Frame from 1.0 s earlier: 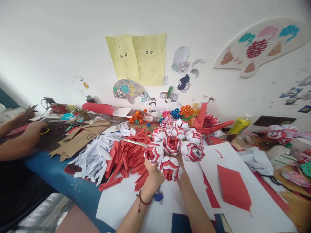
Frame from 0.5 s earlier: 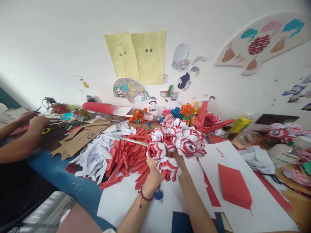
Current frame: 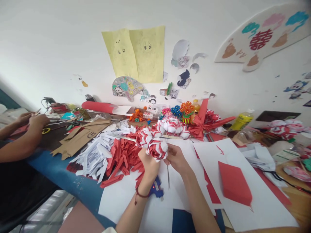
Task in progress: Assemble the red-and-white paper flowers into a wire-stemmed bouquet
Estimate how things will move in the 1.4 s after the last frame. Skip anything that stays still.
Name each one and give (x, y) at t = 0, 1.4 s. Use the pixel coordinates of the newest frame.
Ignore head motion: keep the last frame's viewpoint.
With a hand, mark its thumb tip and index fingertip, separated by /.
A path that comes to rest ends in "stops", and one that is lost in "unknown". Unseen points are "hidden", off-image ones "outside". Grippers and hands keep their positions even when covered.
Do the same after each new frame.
red-and-white paper flower bouquet: (161, 137) (167, 131)
left hand: (161, 145)/(158, 153) (162, 138)/(164, 141)
right hand: (164, 153)/(161, 151) (173, 153)/(167, 149)

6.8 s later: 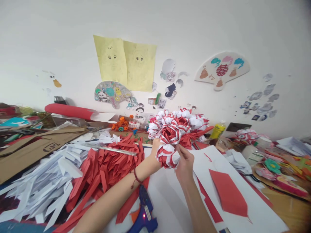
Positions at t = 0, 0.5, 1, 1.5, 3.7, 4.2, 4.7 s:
red-and-white paper flower bouquet: (174, 134) (180, 131) (182, 131) (183, 131) (188, 138) (196, 137) (181, 131)
right hand: (176, 147)/(174, 153) (179, 146)/(178, 147) stops

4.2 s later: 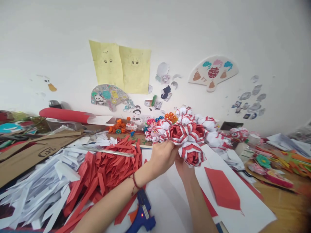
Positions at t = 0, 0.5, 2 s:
red-and-white paper flower bouquet: (190, 136) (175, 131) (166, 133)
left hand: (172, 147)/(175, 151) (169, 143)/(166, 148) (163, 143)/(156, 150)
right hand: (184, 145)/(178, 147) (174, 147)/(172, 154) (164, 154)/(164, 162)

